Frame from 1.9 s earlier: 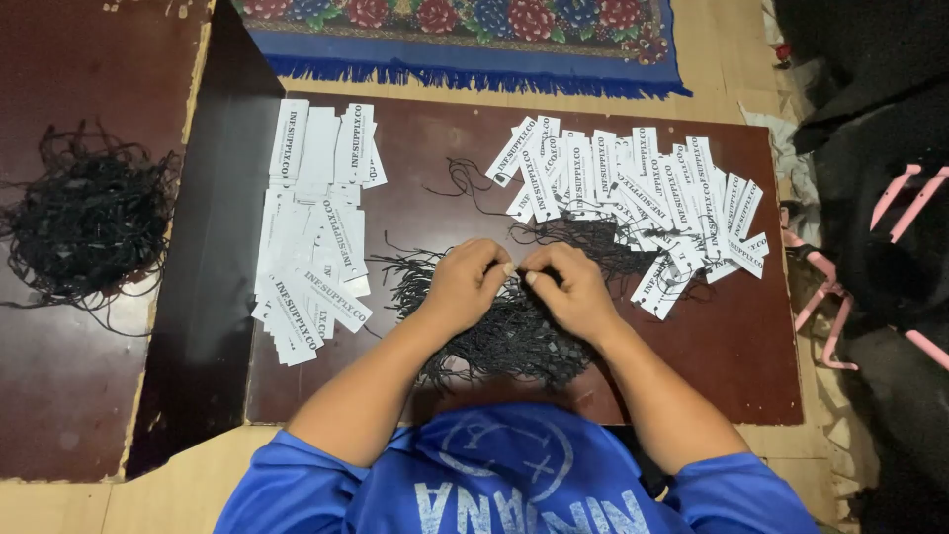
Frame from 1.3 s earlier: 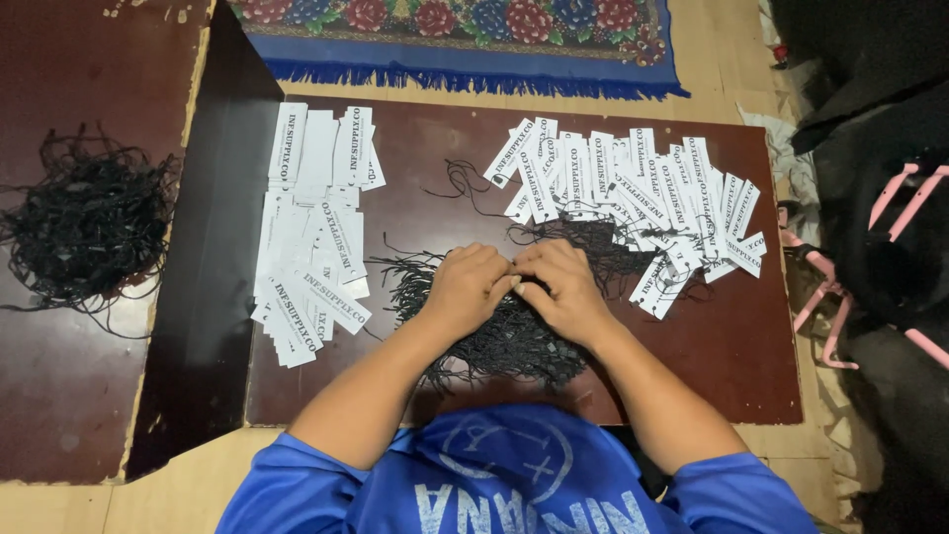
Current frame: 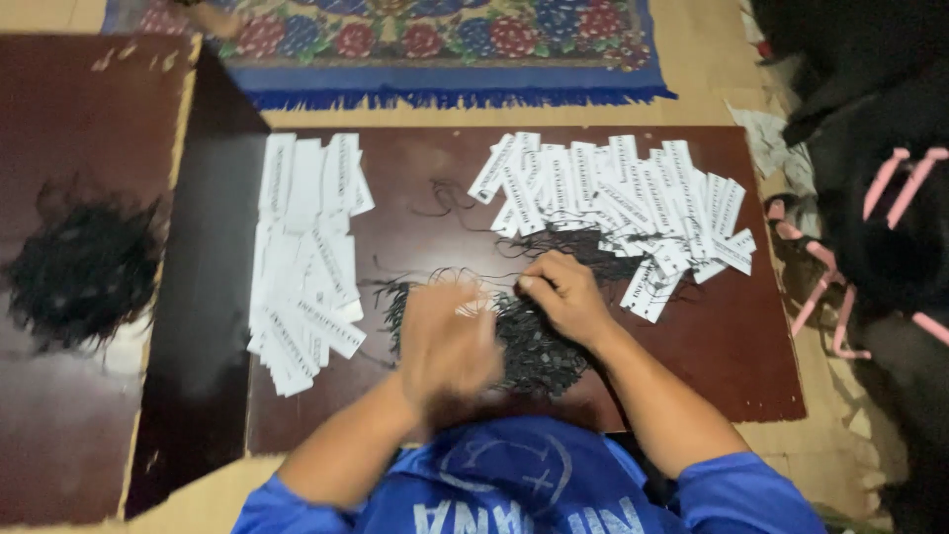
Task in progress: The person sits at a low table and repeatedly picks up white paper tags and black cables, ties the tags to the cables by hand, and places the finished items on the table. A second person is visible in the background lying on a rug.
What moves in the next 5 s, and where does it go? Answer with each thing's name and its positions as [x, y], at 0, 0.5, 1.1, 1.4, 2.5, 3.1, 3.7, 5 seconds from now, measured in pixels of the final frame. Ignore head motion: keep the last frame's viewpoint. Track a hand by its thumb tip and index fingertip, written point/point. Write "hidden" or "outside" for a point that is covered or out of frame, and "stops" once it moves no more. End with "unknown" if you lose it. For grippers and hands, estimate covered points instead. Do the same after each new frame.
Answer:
black string: [504, 276] [492, 280] [487, 268] [498, 290] [498, 299] [498, 300] [503, 296] [504, 295]
left hand: [487, 309]/[490, 297] [525, 325]/[526, 301] [441, 262]/[446, 263] [488, 287]/[480, 295] [498, 300]/[493, 303] [494, 300]/[491, 307] [359, 251]/[327, 248] [342, 263]/[318, 239]
right hand: [521, 277]/[522, 283] [517, 280]/[519, 291] [531, 273]/[534, 282] [509, 297]/[510, 288] [502, 298]/[503, 305] [500, 301]/[500, 306] [506, 291]/[509, 300] [507, 291]/[510, 299]

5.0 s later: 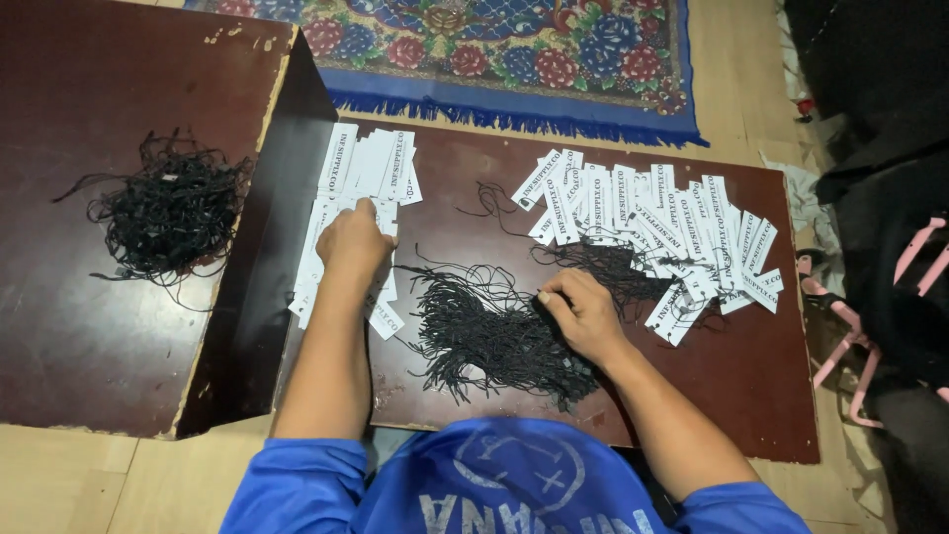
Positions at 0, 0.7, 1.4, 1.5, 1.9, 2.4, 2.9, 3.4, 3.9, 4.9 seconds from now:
black string: [540, 294] [540, 293] [544, 292] [549, 287] [545, 299] [545, 272] [555, 286] [559, 276] stops
white printed paper tag: hidden [409, 255] [530, 250] [537, 246] [533, 257] [528, 244] [536, 307] [540, 300] [539, 294] [543, 305]
left hand: [388, 243]/[370, 217] [409, 217]/[401, 215] [521, 244]/[518, 223] [533, 255]/[535, 237] [481, 235]/[519, 217] [515, 260]/[511, 251] [552, 282]/[546, 293] [554, 281]/[564, 263] [545, 273]/[555, 255] [553, 279]/[565, 265]
right hand: [543, 289]/[544, 299] [543, 290]/[544, 298] [548, 288]/[545, 296] [552, 285]/[550, 290] [547, 296]/[547, 302] [569, 272]/[562, 276] [548, 291]/[551, 303] [566, 272]/[566, 281] stops

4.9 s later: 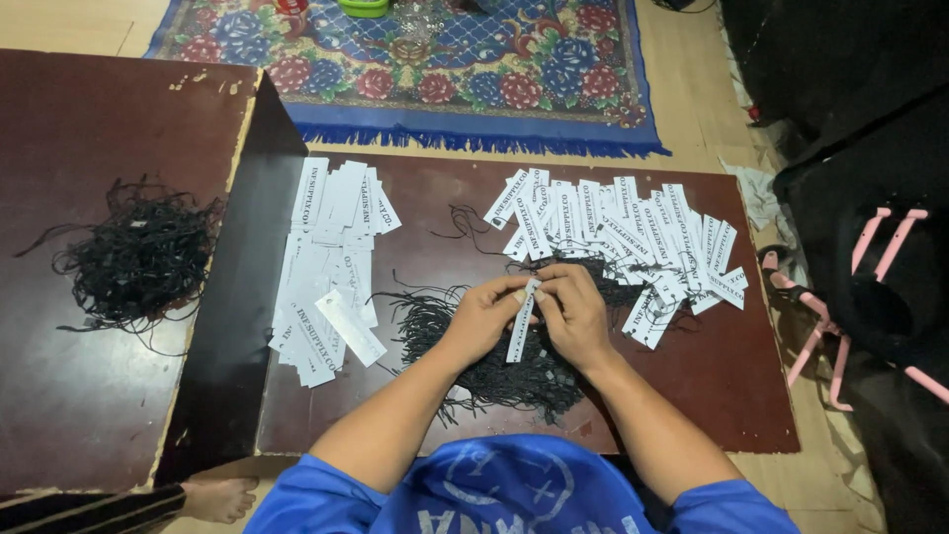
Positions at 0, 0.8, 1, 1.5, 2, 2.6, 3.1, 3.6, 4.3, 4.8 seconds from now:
white printed paper tag: [522, 320] [515, 329] [516, 336] [517, 339] [523, 341] [529, 340] [538, 338] [536, 338] stops
left hand: [529, 294]/[539, 280] [521, 294]/[530, 294] [522, 299]/[529, 296] [523, 298]/[525, 301] stops
right hand: [539, 287]/[539, 292] [533, 295]/[532, 300] [529, 297]/[529, 305] [527, 301]/[530, 307] [528, 300]/[529, 305] [527, 301]/[527, 304] [531, 297]/[527, 301] [531, 299]/[527, 303] [532, 302]/[530, 309] [532, 302]/[531, 310]

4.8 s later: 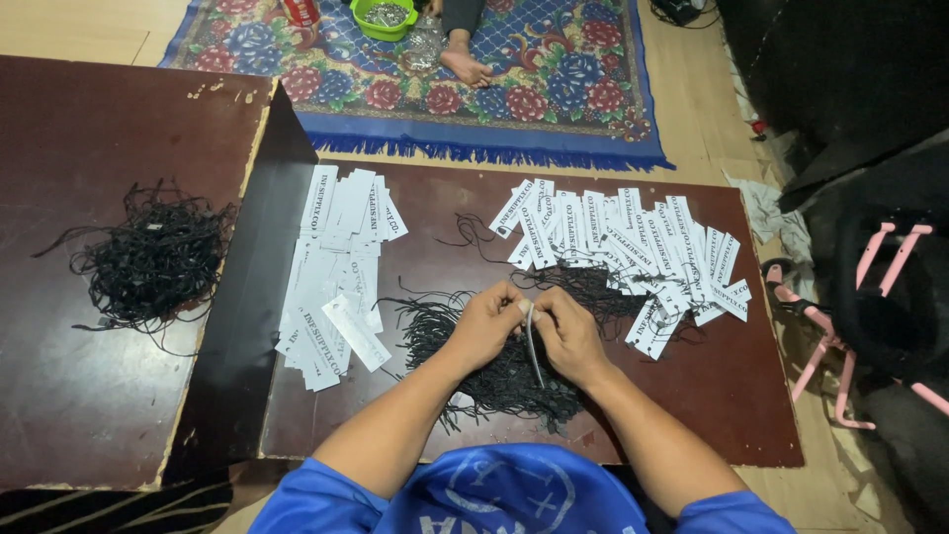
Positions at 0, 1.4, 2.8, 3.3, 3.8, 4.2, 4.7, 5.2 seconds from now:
white printed paper tag: [534, 347] [533, 349] [524, 343] [535, 351] [533, 347] [521, 348] [519, 311] [538, 283]
left hand: [526, 305]/[526, 309] [523, 305]/[526, 312] [524, 306]/[526, 310] [524, 307]/[521, 311] [521, 305]/[522, 312] [518, 302]/[519, 309] [508, 288]/[506, 290] [524, 316]/[517, 316]
right hand: [536, 310]/[536, 318] [535, 311]/[531, 314] [528, 314]/[531, 317] [538, 313]/[533, 319] [535, 313]/[531, 295] [530, 319]/[534, 315] [527, 319]/[532, 324] [538, 309]/[538, 306]

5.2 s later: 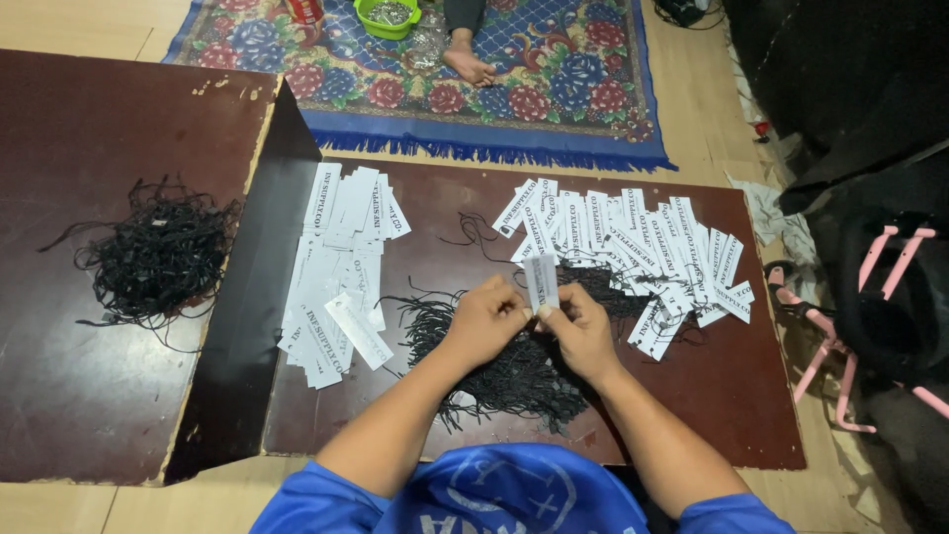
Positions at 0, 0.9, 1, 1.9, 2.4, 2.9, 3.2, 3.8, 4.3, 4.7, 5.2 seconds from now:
black string: [534, 314] [537, 313] [534, 310] [559, 281] [585, 276] hidden hidden hidden hidden hidden hidden
white printed paper tag: [541, 283] [547, 276] [549, 276] [638, 228] [696, 254] hidden hidden hidden hidden hidden hidden
left hand: [527, 316]/[520, 316] [525, 310]/[521, 308] [520, 306]/[516, 308] [497, 280]/[502, 274] [498, 281]/[506, 272] [514, 311]/[518, 305] [513, 306]/[518, 301] [523, 314]/[523, 311] [529, 312]/[527, 314] [515, 298]/[512, 299] [532, 309]/[529, 312]
right hand: [541, 309]/[542, 306] [545, 304]/[548, 302] [546, 303]/[548, 302] [648, 262]/[660, 248] [712, 260]/[718, 252] [551, 296]/[549, 293] [531, 317]/[536, 317] [544, 305]/[539, 304] [528, 314]/[531, 314] [548, 300]/[552, 308] [531, 315]/[528, 314]

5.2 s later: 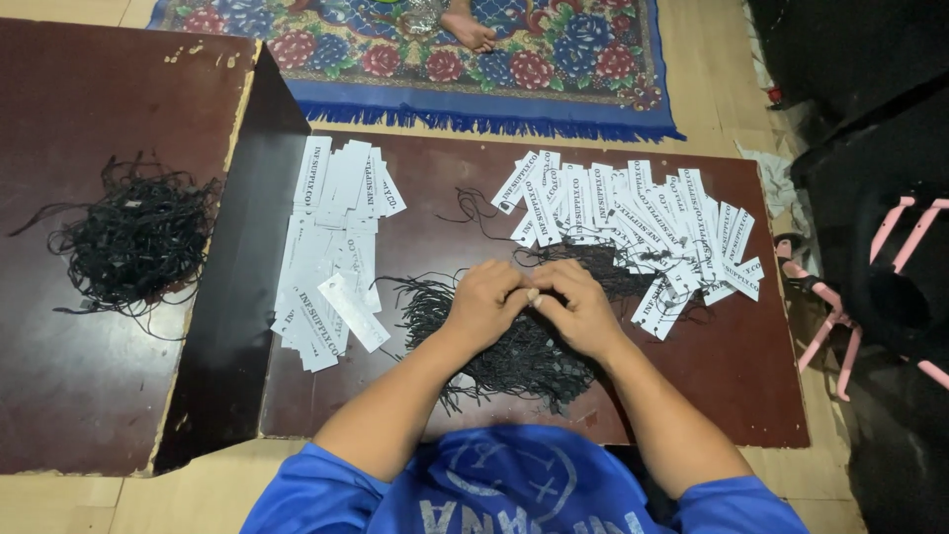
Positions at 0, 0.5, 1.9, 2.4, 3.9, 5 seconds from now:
black string: [531, 291] [542, 267] [528, 292] [531, 294] [516, 294] [522, 297]
left hand: [533, 289]/[530, 292] [514, 270]/[510, 272] [524, 292]/[532, 273] [528, 293]/[531, 284] [443, 230]/[439, 228] [379, 207]/[364, 206]
right hand: [532, 296]/[529, 294] [577, 265]/[573, 275] [531, 298]/[526, 293] [535, 293]/[534, 299] stops

